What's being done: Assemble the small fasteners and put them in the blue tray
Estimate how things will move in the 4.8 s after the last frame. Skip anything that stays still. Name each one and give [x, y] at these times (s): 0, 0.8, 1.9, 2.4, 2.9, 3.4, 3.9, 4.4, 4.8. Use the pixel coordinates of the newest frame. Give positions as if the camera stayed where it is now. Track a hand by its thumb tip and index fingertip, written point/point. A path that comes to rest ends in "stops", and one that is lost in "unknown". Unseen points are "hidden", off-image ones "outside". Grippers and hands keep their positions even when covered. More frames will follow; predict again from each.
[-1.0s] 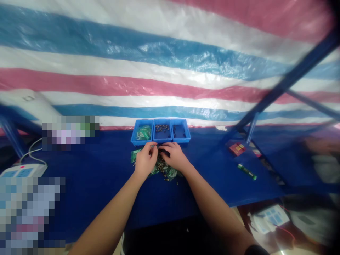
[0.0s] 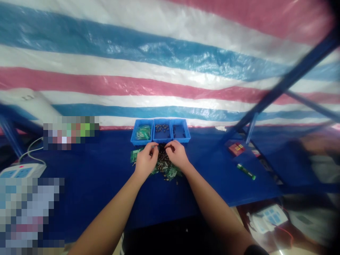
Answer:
left hand: [157, 148]/[158, 146] [158, 149]/[159, 147] [161, 150]/[161, 146] [160, 150]/[160, 147] [160, 149]/[161, 148] [163, 150]/[163, 148] [163, 151]/[162, 148] [160, 149]/[160, 148] [160, 149]/[161, 148]
right hand: [169, 148]/[166, 149] [172, 145]/[167, 142] [168, 147]/[165, 141] [166, 147]/[164, 143] [166, 147]/[164, 143] [165, 147]/[164, 143] [166, 146]/[165, 143] [164, 149]/[162, 145] [164, 148]/[162, 145]

